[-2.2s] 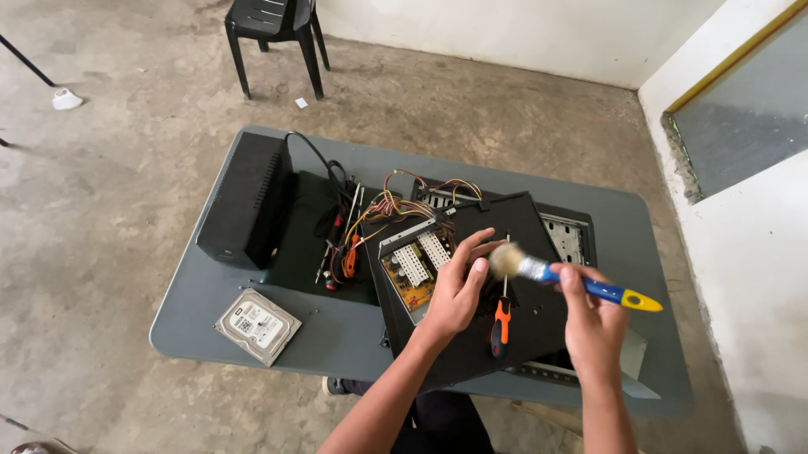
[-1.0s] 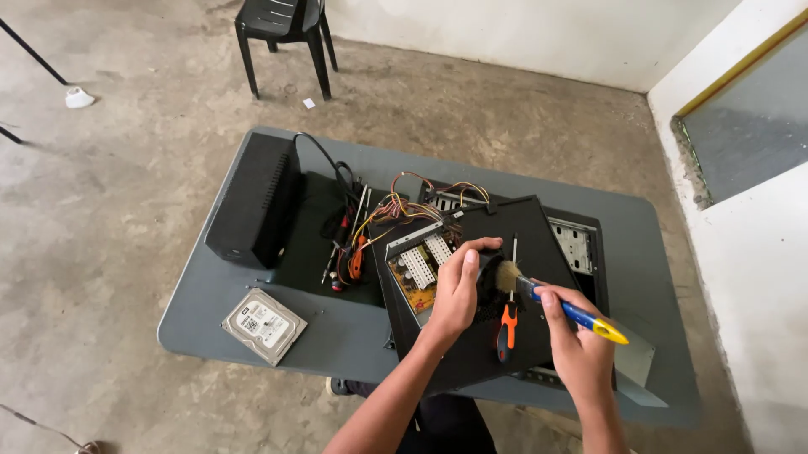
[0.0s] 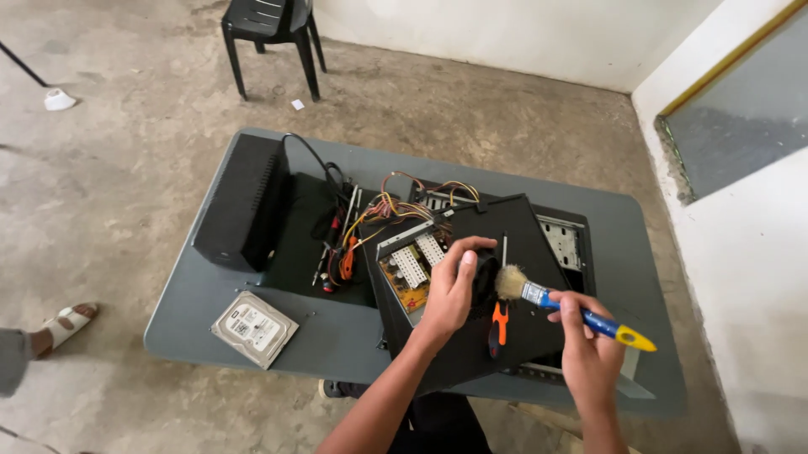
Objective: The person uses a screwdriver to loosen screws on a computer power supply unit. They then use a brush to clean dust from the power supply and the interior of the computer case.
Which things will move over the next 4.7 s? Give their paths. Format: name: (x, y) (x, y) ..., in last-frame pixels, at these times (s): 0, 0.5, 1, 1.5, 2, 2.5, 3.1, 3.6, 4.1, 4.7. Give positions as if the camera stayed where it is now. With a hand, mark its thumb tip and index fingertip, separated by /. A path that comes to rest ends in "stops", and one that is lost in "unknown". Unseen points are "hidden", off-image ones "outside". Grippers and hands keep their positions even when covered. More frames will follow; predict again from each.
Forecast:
blue and yellow paintbrush: (574, 313) (545, 308) (547, 301) (544, 304) (538, 304) (539, 307) (537, 306) (535, 312) (551, 289) (532, 314)
left hand: (471, 251)/(494, 245) (474, 249)/(477, 227) (476, 248)/(498, 244) (474, 246)/(496, 251) (461, 241)/(490, 241) (451, 244)/(479, 251) (457, 243)/(479, 251) (463, 248)/(485, 256) (456, 243)/(480, 250) (452, 243)/(478, 250)
right hand: (568, 301)/(556, 297) (535, 301)/(524, 286) (533, 290)/(523, 283) (530, 294)/(524, 289) (523, 299)/(516, 296) (516, 304)/(507, 299) (521, 299)/(511, 295) (514, 308)/(507, 303) (532, 282)/(526, 272) (515, 308)/(503, 302)

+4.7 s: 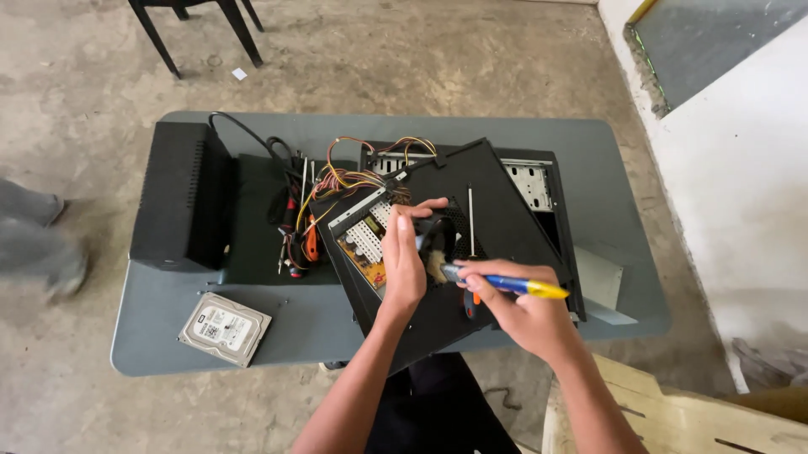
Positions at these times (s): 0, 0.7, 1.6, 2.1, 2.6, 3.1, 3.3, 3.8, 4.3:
blue and yellow paintbrush: (494, 280) (492, 274) (506, 269) (516, 239) (521, 242) (550, 221) (485, 280) (501, 282) (501, 263)
black cooling fan: (434, 241) (436, 247) (433, 239) (436, 241) (433, 239) (429, 243) (423, 233) (417, 231) (394, 242)
left hand: (398, 216)/(431, 217) (408, 220)/(431, 219) (395, 230)/(418, 199) (410, 243)/(434, 199) (401, 241)/(432, 198) (398, 227)/(443, 211) (400, 212)/(431, 205) (383, 205)/(411, 199) (406, 215)/(381, 200)
right hand: (474, 277)/(461, 272) (472, 272)/(467, 265) (487, 266)/(476, 265) (493, 235)/(482, 235) (496, 239)/(488, 241) (532, 212)/(525, 207) (466, 274)/(457, 273) (481, 277)/(470, 275) (491, 261)/(479, 262)

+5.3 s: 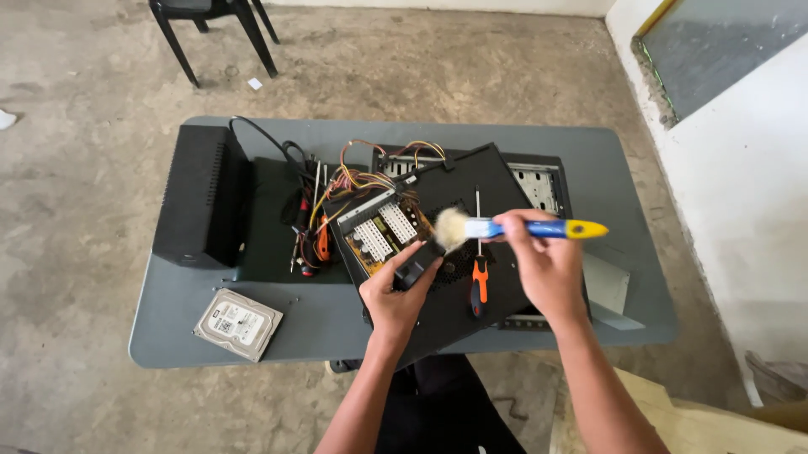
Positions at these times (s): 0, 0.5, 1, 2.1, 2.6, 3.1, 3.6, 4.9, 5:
blue and yellow paintbrush: (519, 228) (507, 215) (472, 230) (465, 258) (475, 257) (478, 229) (475, 222) (554, 255) (509, 299)
black cooling fan: (418, 264) (389, 232) (385, 234) (389, 227) (390, 228) (391, 227) (395, 235) (431, 270) (430, 264)
left hand: (439, 262)/(418, 244) (356, 203)/(369, 205) (358, 200)/(366, 215) (362, 195)/(371, 214) (360, 195)/(369, 213) (361, 195)/(372, 213) (374, 205)/(375, 215) (427, 286)/(418, 285) (425, 294)/(418, 286)
right hand: (500, 223)/(493, 224) (504, 208)/(488, 202) (463, 227)/(450, 231) (462, 251)/(451, 246) (474, 248)/(463, 242) (475, 221)/(459, 218) (462, 218)/(448, 215) (548, 251)/(533, 246) (504, 302)/(488, 295)

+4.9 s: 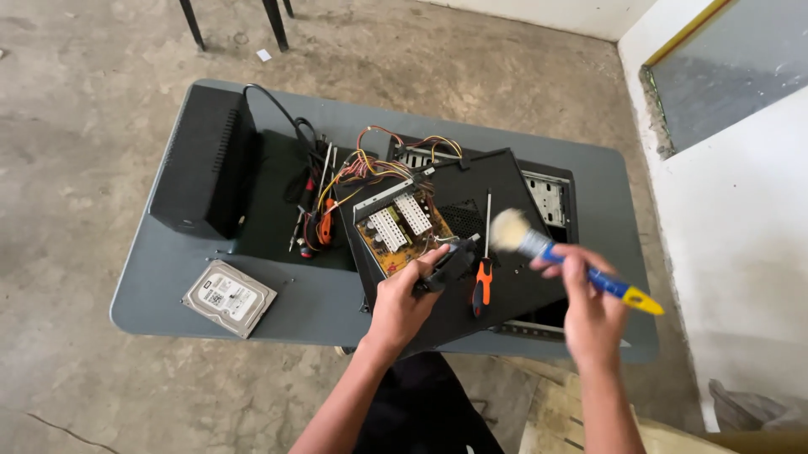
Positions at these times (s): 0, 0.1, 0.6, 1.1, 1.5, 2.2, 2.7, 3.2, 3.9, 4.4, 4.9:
blue and yellow paintbrush: (574, 265) (526, 304) (592, 239) (524, 277) (529, 278) (565, 302) (541, 292) (563, 271) (429, 217) (406, 243) (435, 217)
black cooling fan: (448, 266) (448, 259) (446, 265) (455, 249) (441, 271) (457, 290) (453, 284) stops
left hand: (439, 281)/(431, 280) (436, 290)/(431, 280) (439, 284)/(425, 281) (448, 282)/(432, 275) (433, 287)/(441, 259) (431, 309)/(460, 294) (435, 305)/(435, 286) (422, 289)/(411, 289) (410, 170)/(392, 167) (431, 170)/(400, 157) (413, 147)/(406, 143)
right hand: (569, 260)/(553, 254) (521, 306)/(505, 297) (586, 231)/(579, 226) (500, 272)/(492, 281) (530, 277)/(518, 277) (559, 289)/(547, 284) (534, 282)/(525, 278) (570, 265)/(549, 256) (413, 225)/(406, 215) (398, 247)/(389, 240) (420, 227)/(416, 214)

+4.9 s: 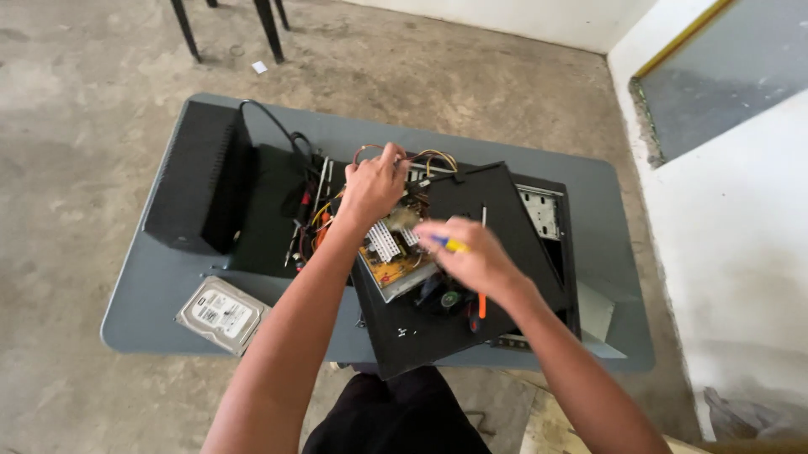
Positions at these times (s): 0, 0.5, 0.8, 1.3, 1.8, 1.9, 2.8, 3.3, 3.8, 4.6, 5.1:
blue and yellow paintbrush: (433, 236) (452, 258) (433, 249) (446, 234) (434, 230) (437, 237) (420, 237) (428, 249) (439, 234) (411, 248) (427, 234)
left hand: (410, 165)/(403, 160) (440, 231)/(446, 236) (498, 385)/(491, 379) (414, 356)/(421, 356) (407, 181)/(387, 161) (406, 181)/(391, 167) (406, 181)/(390, 180) stops
right hand: (419, 247)/(414, 233) (438, 262)/(435, 254) (424, 256)/(414, 244) (440, 233)/(430, 233) (426, 235)/(420, 239) (427, 230)/(419, 236) (404, 242)/(403, 241) (414, 249)/(408, 258) (428, 237)/(421, 246) (404, 246)/(402, 254) (415, 239)/(410, 246)

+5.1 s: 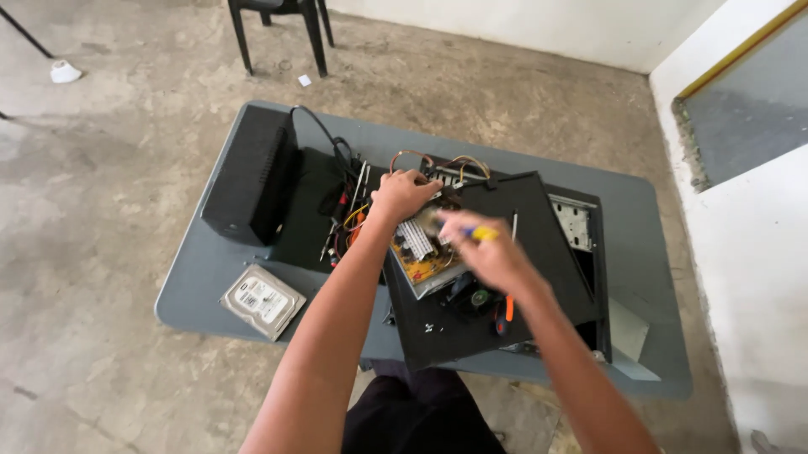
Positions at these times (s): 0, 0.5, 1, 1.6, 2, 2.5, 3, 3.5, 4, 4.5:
blue and yellow paintbrush: (458, 228) (468, 219) (448, 241) (450, 228) (442, 228) (455, 223) (448, 236) (427, 242) (452, 212) (457, 213)
right hand: (446, 233)/(441, 239) (461, 212)/(456, 224) (436, 245)/(435, 259) (439, 226)/(433, 236) (427, 223)/(428, 231) (438, 220)/(436, 234) (438, 232)/(434, 244) (418, 243)/(419, 254) (442, 214)/(437, 214) (442, 206)/(438, 216)

